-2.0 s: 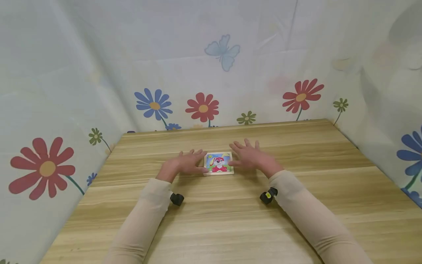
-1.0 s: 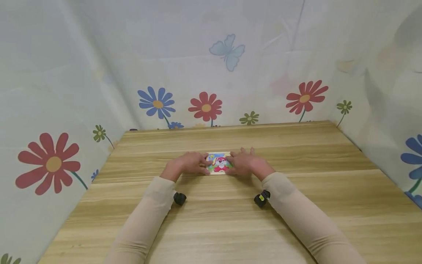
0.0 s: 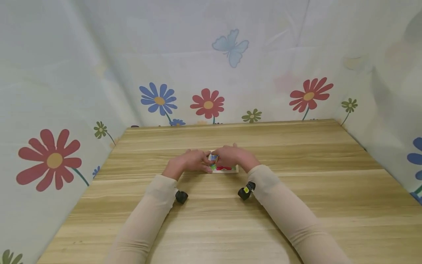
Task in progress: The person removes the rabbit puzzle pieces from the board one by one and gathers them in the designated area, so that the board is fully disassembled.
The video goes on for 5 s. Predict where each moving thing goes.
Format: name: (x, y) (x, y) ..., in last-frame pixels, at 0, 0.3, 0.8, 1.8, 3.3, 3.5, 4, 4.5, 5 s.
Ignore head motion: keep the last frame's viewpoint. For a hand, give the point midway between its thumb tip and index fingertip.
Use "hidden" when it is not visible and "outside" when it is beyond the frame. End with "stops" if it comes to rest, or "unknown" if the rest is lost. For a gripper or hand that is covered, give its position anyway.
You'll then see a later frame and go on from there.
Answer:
right hand: (209, 159) (213, 157) (211, 157) (212, 153) (211, 154) (211, 153) stops

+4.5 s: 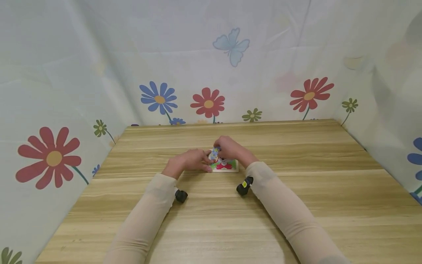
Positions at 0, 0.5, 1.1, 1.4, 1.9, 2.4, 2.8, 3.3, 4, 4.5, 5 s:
blue and green corner puzzle piece: (215, 152) (216, 151) (222, 150) (230, 150) (247, 147) (248, 150) stops
right hand: (212, 150) (213, 150) (219, 148) (226, 148) (242, 146) (243, 149) (242, 150) (240, 146) (215, 154) stops

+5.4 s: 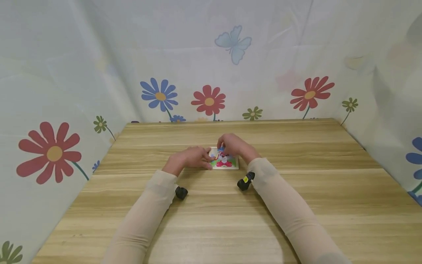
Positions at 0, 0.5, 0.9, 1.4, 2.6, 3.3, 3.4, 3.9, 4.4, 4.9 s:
blue and red edge puzzle piece: (222, 150) (221, 150) (222, 149) (232, 144) (254, 147) stops
right hand: (217, 151) (216, 150) (216, 150) (227, 143) (251, 146) (252, 147) (252, 147) (251, 146) (245, 142) (224, 152)

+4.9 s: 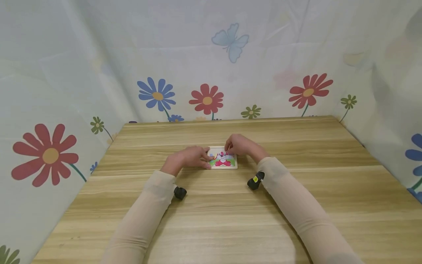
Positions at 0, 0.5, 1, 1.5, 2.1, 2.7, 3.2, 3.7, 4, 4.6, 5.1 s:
blue and yellow corner puzzle piece: (230, 152) (230, 152) (229, 151) (230, 150) (248, 146) (266, 145) stops
right hand: (222, 152) (223, 152) (222, 151) (222, 149) (238, 144) (259, 141) (259, 145) (258, 146) (258, 145) (241, 143) (213, 156)

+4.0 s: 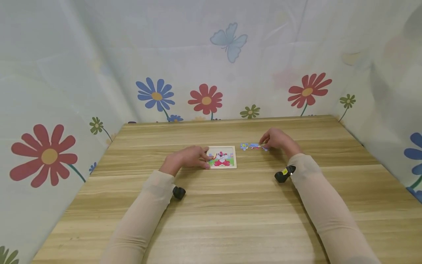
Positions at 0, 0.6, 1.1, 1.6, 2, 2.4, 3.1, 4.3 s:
light blue edge puzzle piece: (212, 156) (212, 156) (212, 156) (212, 155) (212, 154) (212, 154) (212, 154) (243, 145)
right hand: (257, 145) (240, 142) (213, 155) (213, 155) (212, 154) (212, 154) (211, 152) (240, 145)

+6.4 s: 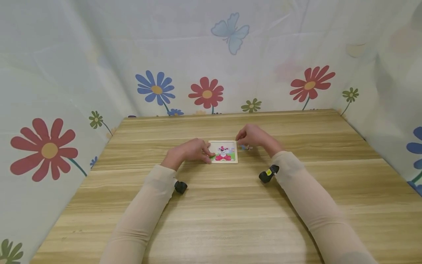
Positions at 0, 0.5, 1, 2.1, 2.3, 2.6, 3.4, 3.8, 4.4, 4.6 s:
rabbit face puzzle piece: (223, 150) (223, 150) (222, 150) (222, 150) (222, 150) (221, 149) (219, 148) (218, 147) (240, 142) (249, 141)
right hand: (232, 142) (218, 149) (217, 150) (217, 150) (217, 151) (218, 151) (215, 148) (214, 149) (235, 141) (244, 140)

